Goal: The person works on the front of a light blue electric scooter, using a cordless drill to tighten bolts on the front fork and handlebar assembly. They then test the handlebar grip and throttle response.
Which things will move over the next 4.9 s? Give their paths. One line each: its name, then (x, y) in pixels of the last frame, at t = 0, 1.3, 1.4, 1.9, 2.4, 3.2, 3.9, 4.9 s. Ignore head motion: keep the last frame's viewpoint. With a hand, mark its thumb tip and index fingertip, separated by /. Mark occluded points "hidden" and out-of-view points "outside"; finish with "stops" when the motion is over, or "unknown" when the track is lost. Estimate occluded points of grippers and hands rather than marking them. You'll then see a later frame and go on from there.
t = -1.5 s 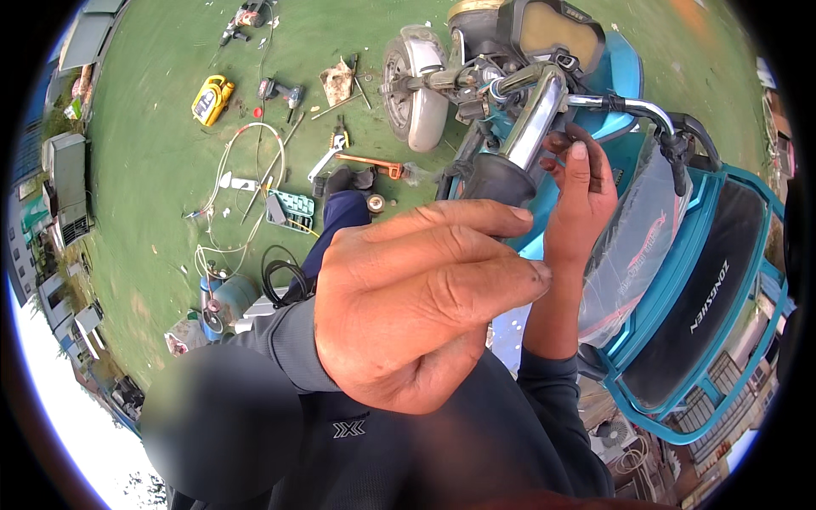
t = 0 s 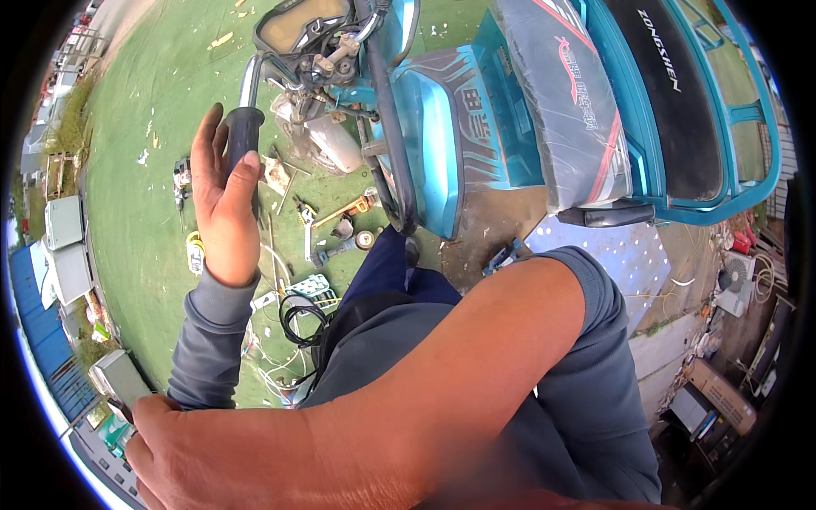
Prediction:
scooter handlebar and front fork assembly: (325, 66) (301, 84) (294, 97) (290, 124) (291, 143) (303, 145) (299, 151) (286, 151)
left hand: (250, 151)/(234, 111) (290, 151)/(300, 156) (311, 155)/(318, 153) (424, 161)/(384, 145) (431, 154)/(384, 138) (409, 153)/(402, 149) (440, 152)/(423, 132) (399, 170)/(405, 147)
right hand: (257, 396)/(222, 381) (412, 169)/(410, 164) (398, 192)/(395, 186) (416, 83)/(419, 91) (318, 102)/(317, 65) (293, 71)/(301, 70) (347, 101)/(351, 88) (332, 97)/(335, 90)

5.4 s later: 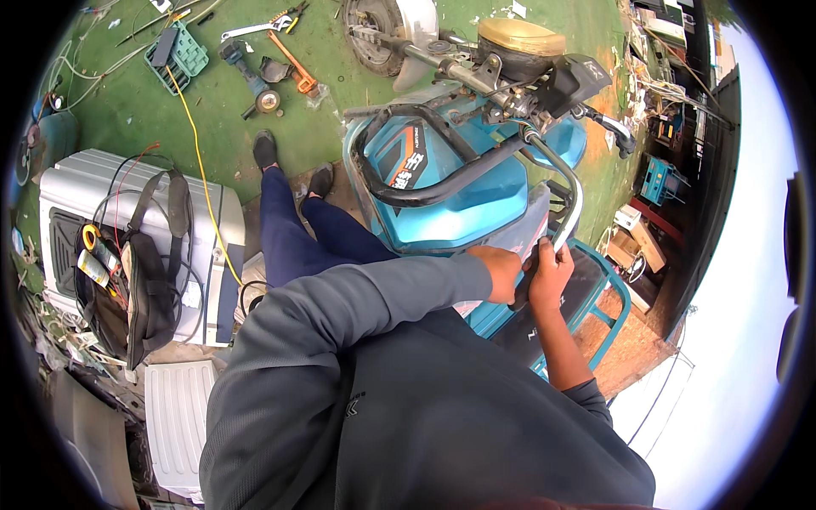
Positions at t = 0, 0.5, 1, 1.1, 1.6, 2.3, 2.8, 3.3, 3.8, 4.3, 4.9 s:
scooter handlebar and front fork assembly: (523, 112) (502, 132) (522, 113) (521, 103) (541, 86) (527, 112) (531, 94) (521, 102) (527, 111) (542, 120) (513, 101)
light blue three-wheeled scooter body: (504, 242) (504, 242) (504, 242) (504, 242) (504, 242) (504, 242) (479, 259) (481, 255) (486, 256) (490, 261) (476, 251)
left hand: (516, 300)/(505, 282) (346, 187)/(332, 185) (211, 193)/(211, 199) (210, 193)/(211, 199) (265, 150)/(265, 153) (322, 180)/(311, 169) (450, 203)/(442, 191) (455, 199)/(447, 188) (452, 187)/(441, 176) (448, 193)/(441, 179) (461, 197)/(451, 187)
right hand: (544, 239)/(541, 243) (531, 250)/(539, 256) (530, 238)/(535, 249) (546, 225)/(548, 235) (632, 133)/(629, 141) (534, 241)/(537, 236) (596, 173)/(594, 187) (616, 151)/(614, 167) (589, 180)/(587, 187) (603, 152)/(601, 157) (612, 148)/(609, 156)

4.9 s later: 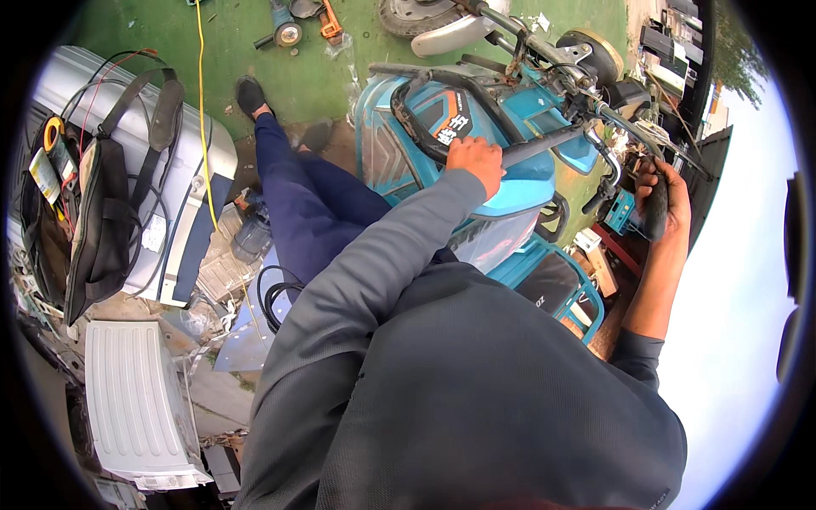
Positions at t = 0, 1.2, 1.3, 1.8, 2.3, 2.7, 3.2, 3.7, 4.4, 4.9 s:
scooter handlebar and front fork assembly: (576, 92) (580, 82) (578, 84) (583, 83) (593, 85) (599, 89) (617, 88) (604, 88) (582, 104) (594, 101)
light blue three-wheeled scooter body: (497, 229) (501, 239) (502, 242) (499, 246) (490, 252) (483, 267) (465, 254) (467, 192) stops
left hand: (502, 170)/(491, 158) (499, 176)/(490, 162) (503, 175)/(493, 163) (504, 171)/(490, 158) (512, 167)/(491, 161) (505, 170)/(485, 159) (487, 176)/(473, 154) outside unknown
right hand: (654, 156)/(650, 162) (651, 173)/(646, 173) (650, 178)/(645, 178) (650, 175)/(644, 176) (647, 176)/(634, 177) (647, 181)/(632, 180) (650, 168)/(631, 163) (637, 179)/(624, 186) (622, 185)/(604, 218) (628, 184)/(594, 200)

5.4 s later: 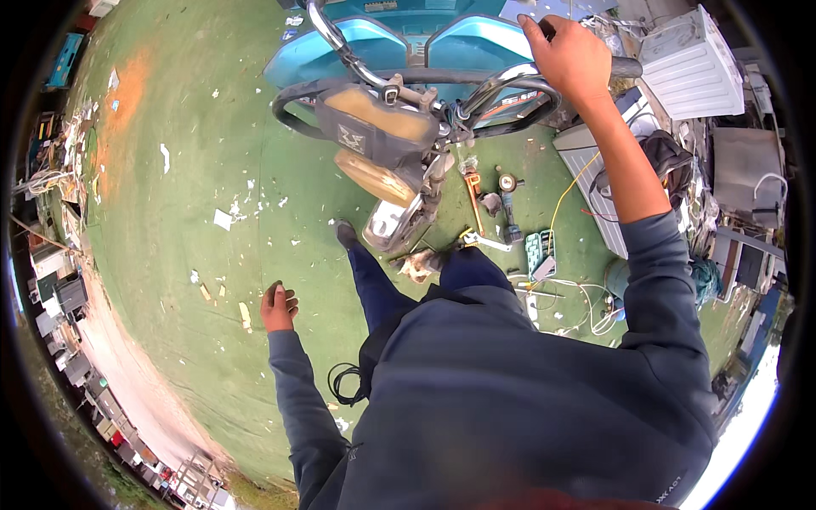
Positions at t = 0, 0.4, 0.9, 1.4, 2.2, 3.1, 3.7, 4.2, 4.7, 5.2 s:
scooter handlebar and front fork assembly: (414, 99) (449, 128) (455, 111) (458, 98) (442, 100) hidden hidden (446, 95) stops
silver metal washer: hidden hidden hidden hidden hidden (408, 235) (402, 230) (381, 241) (361, 219) (360, 217)
small dark metal nut: hidden hidden hidden hidden (381, 349) (408, 288) (412, 292) (443, 292) (495, 236) (500, 226)
left hand: (277, 289)/(278, 285) outside (299, 8)/(296, 17) (283, 143)/(276, 81) (200, 110)/(204, 89) (404, 237)/(405, 230) (402, 235)/(399, 231) (377, 241)/(374, 237) (361, 221)/(355, 225) (337, 222)/(328, 224)
right hand: (520, 24)/(545, 43) (537, 60)/(552, 90) (555, 41)/(574, 67) (426, 349)/(429, 354) (377, 345)/(376, 347) (405, 287)/(404, 288) (409, 290)/(407, 292) (441, 293)/(437, 291) (492, 239)/(493, 240) (496, 174)/(498, 166)

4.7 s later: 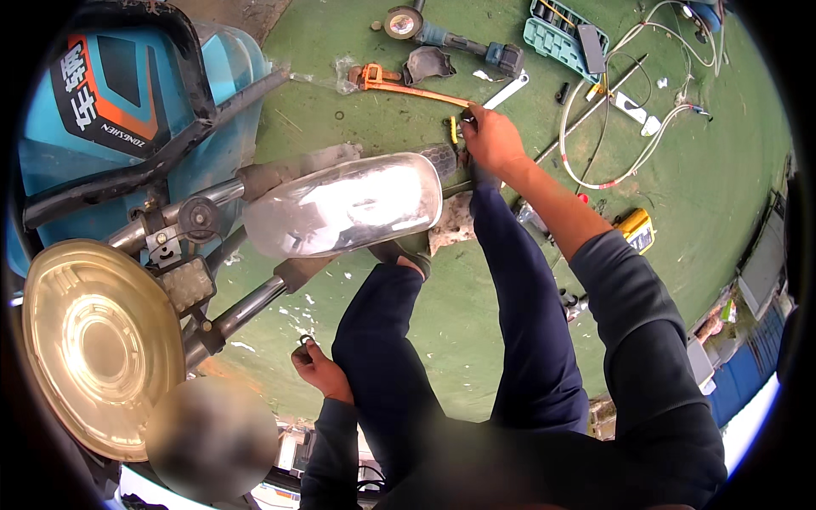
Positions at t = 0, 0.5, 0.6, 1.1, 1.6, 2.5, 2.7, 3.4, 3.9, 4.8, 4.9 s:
scooter handlebar and front fork assembly: (76, 369) (76, 369) (76, 369) (76, 369) (76, 369) (76, 369) (76, 369) (76, 369) (76, 369) (70, 394) (72, 387)
silver metal washer: (306, 340) (309, 331) (310, 329) (313, 320) (315, 337) (97, 367) (78, 359) (105, 270) (82, 287) (86, 340) (89, 333)
small dark metal nut: (467, 115) (457, 90) (455, 85) (445, 64) hidden hidden hidden hidden (250, 427) hidden hidden
left hand: (309, 342)/(312, 348) (305, 354)/(306, 358) (306, 348)/(307, 354) (314, 327)/(314, 332) (317, 340)/(311, 344) (99, 370)/(100, 363) (73, 358)/(75, 350) (95, 267)/(102, 262) (79, 298)/(80, 276) (95, 358)/(86, 332) (98, 352)/(87, 323)
right hand: (467, 126)/(472, 121) (374, 44)/(362, 36) (369, 36)/(358, 28) (438, 74)/(445, 65) (589, 367)/(583, 381) (460, 447)/(456, 454) (430, 465)/(425, 469) (321, 444)/(318, 443) (257, 426)/(257, 423) outside outside

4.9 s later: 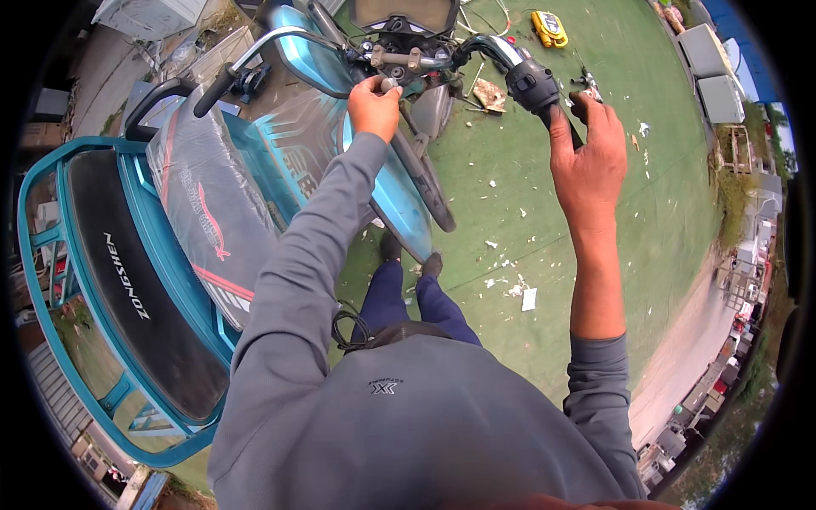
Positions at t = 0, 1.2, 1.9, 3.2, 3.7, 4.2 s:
left hand: (399, 91)/(384, 83) (406, 72)/(387, 74) (404, 77)/(387, 72) (408, 73)/(391, 73) (407, 74)/(391, 73) (414, 78)/(396, 77)
right hand: (552, 120)/(572, 108) (545, 119)/(563, 113) (541, 129)/(570, 114) (517, 107)/(562, 83) (518, 104)/(562, 82) (413, 71)/(432, 46)

